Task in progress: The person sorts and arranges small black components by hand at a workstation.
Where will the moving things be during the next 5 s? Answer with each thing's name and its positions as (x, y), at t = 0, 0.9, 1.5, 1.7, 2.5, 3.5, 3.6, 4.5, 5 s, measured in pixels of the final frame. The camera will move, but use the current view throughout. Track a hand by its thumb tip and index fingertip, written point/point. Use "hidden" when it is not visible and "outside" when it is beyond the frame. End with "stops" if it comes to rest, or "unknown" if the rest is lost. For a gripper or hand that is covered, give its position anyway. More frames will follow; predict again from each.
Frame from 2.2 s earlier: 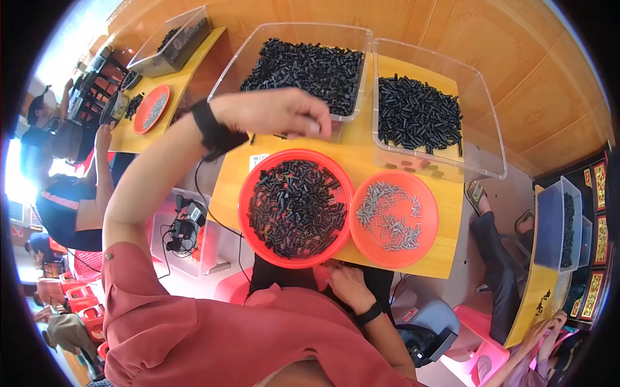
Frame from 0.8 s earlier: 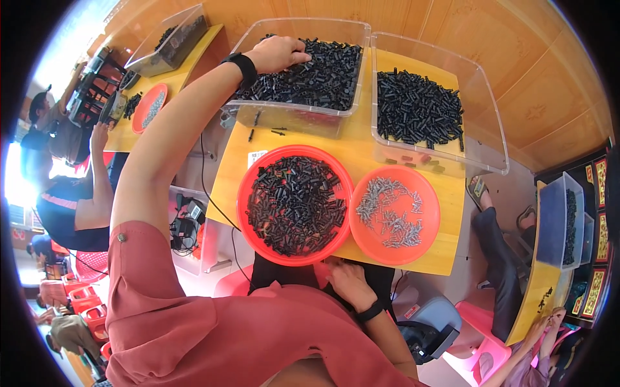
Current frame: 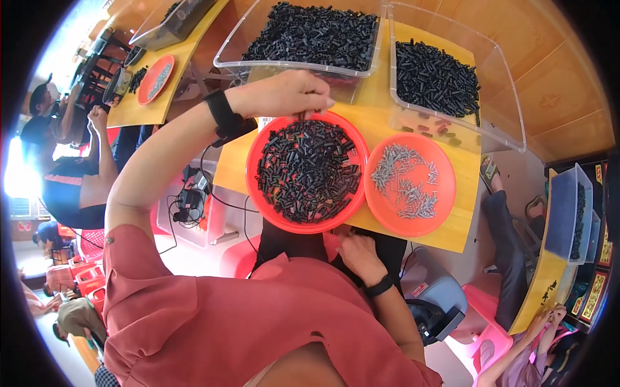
handful of black plastic parts: hidden hidden (343, 52) (347, 59) (305, 22) hidden hidden hidden hidden
left hand: (334, 105)/(316, 115) (361, 78)/(376, 54) (333, 62)/(344, 54) (340, 77)/(358, 64) (318, 13)/(311, 19) (310, 151)/(315, 141) (293, 136)/(298, 127) (258, 81)/(259, 58) (261, 83)/(259, 59)
right hand: (341, 248)/(345, 243) (339, 250)/(342, 239) (339, 250)/(339, 235) (340, 251)/(340, 236) (339, 250)/(342, 241) (331, 269)/(335, 258) (321, 276)/(321, 260) (323, 51)/(311, 43) (323, 41)/(324, 42)

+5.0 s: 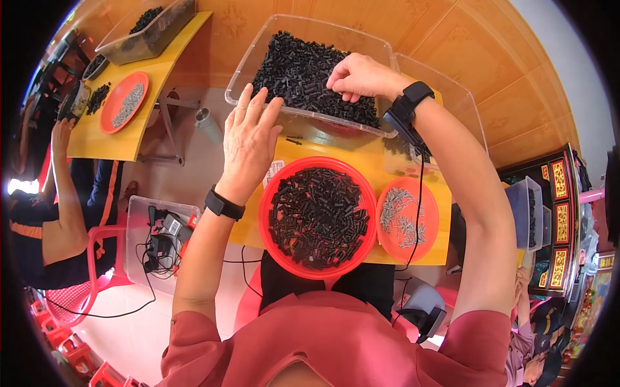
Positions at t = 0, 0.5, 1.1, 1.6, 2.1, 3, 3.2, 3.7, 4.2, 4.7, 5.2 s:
handful of black plastic parts: (342, 92) (343, 93) (313, 89) (336, 115) hidden hidden hidden hidden hidden hidden hidden
handful of black plastic parts: hidden hidden hidden hidden (300, 97) (341, 99) (330, 161) hidden hidden hidden hidden
handful of black plastic parts: hidden hidden hidden hidden hidden hidden hidden (301, 88) (323, 84) (349, 120) hidden
right hand: (336, 87)/(333, 87) (335, 90)/(335, 88) (309, 96)/(305, 86) (327, 106)/(323, 106) (306, 109)/(287, 95) (337, 100)/(333, 95) (331, 127)/(327, 125) (305, 102)/(295, 79) (319, 86)/(314, 80) (341, 123)/(334, 119) (343, 198)/(337, 192)

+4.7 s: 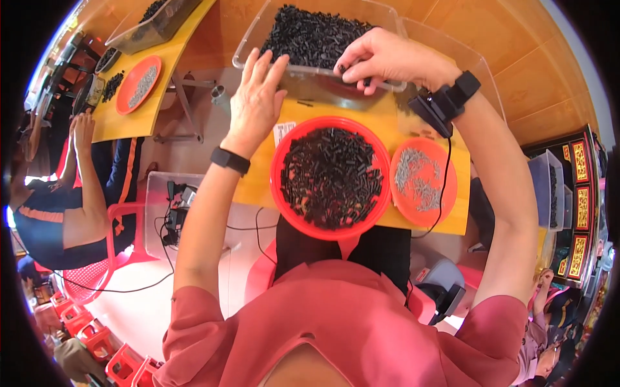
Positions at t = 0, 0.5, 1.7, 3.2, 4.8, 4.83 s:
red bowl of black parts: (330, 178) (330, 178) (330, 178) (332, 176) (331, 199) (331, 199)
left hand: (280, 91)/(287, 58) (270, 166)/(266, 160) (279, 180)/(274, 177) (272, 176)/(266, 158) (322, 192)/(320, 184) (320, 192)/(319, 183)
right hand: (346, 78)/(340, 76) (353, 154)/(347, 149) (365, 196)/(369, 194) (399, 210)/(407, 203) (372, 171)/(374, 167) (372, 171)/(374, 167)

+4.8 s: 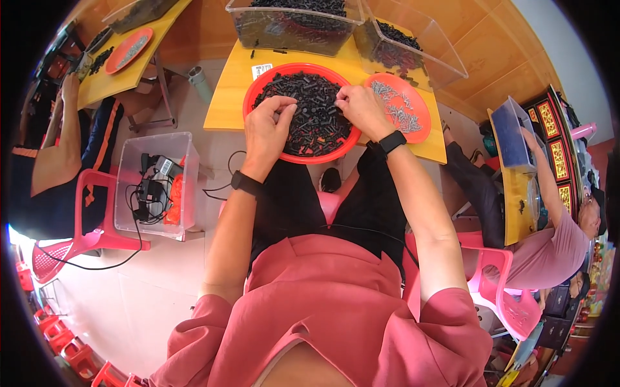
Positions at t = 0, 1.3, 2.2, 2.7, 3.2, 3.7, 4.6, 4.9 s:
small black plastic tube: hidden (312, 103) (299, 101) (301, 100) (317, 101) (317, 107) (318, 108) (313, 106)
left hand: (293, 109)/(291, 103) (309, 109)/(310, 102) (293, 99)/(297, 97) (296, 100)/(299, 99) (312, 105)/(315, 100) (316, 109)/(318, 105) (312, 108)/(318, 111) (308, 104)/(314, 108)
right hand: (341, 103)/(342, 100) (317, 111)/(316, 101) (355, 102)/(357, 101) (356, 104)/(356, 103) (331, 103)/(330, 101) (327, 109)/(326, 110) (333, 108)/(333, 106) (330, 113)/(331, 112)

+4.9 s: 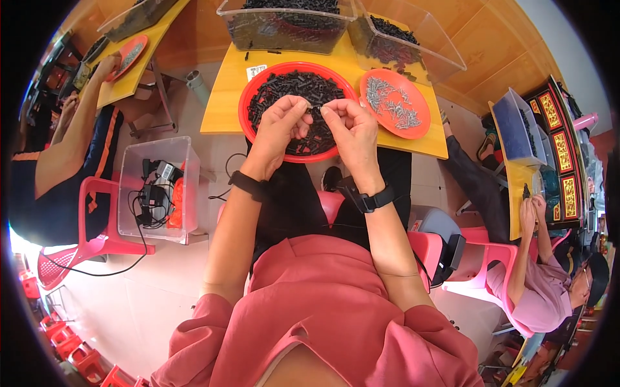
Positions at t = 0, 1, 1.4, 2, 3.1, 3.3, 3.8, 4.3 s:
small black plastic tube: (308, 104) (306, 105) (277, 95) (283, 94) (300, 105) (302, 108) (309, 108) (309, 103)
left hand: (303, 103)/(308, 107) (302, 101)/(305, 102) (268, 90)/(273, 90) (274, 93)/(279, 90) (292, 99)/(297, 93) (295, 100)/(300, 94) (305, 104)/(306, 100) (301, 103)/(306, 96)
right hand: (325, 111)/(326, 110) (312, 114)/(316, 110) (322, 133)/(324, 133) (318, 139)/(317, 131) (303, 116)/(316, 94) (306, 116)/(320, 95) (309, 117)/(328, 102) (313, 115)/(326, 102)

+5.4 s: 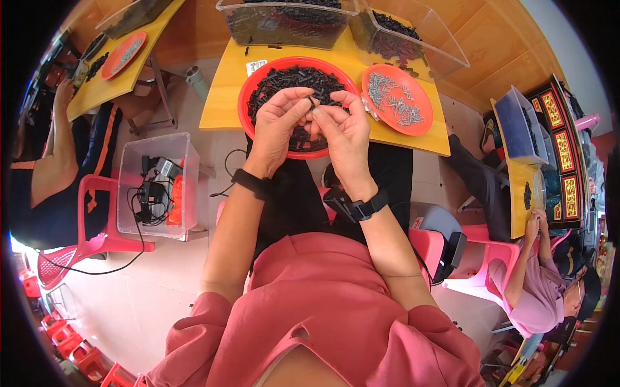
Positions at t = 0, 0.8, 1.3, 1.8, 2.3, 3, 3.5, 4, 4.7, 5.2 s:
small black plastic tube: (311, 102) (306, 101) (310, 106) (309, 105) (306, 108) (325, 114) (323, 127) (331, 133) (332, 149) (343, 157)
left hand: (303, 100)/(308, 94) (299, 100)/(303, 90) (301, 104)/(308, 96) (301, 103)/(309, 95) (297, 102)/(303, 94) (313, 110)/(322, 101) (308, 124)/(317, 114) (317, 128)/(331, 125) (326, 143)/(333, 153) (335, 149)/(341, 159)
right hand: (318, 111)/(330, 97) (311, 112)/(313, 115) (312, 117)/(313, 120) (312, 115)/(305, 127) (307, 119)/(314, 121) (333, 125)/(333, 121) (330, 144)/(339, 131) (337, 143)/(343, 121) (335, 161)/(354, 145) (345, 164)/(364, 153)

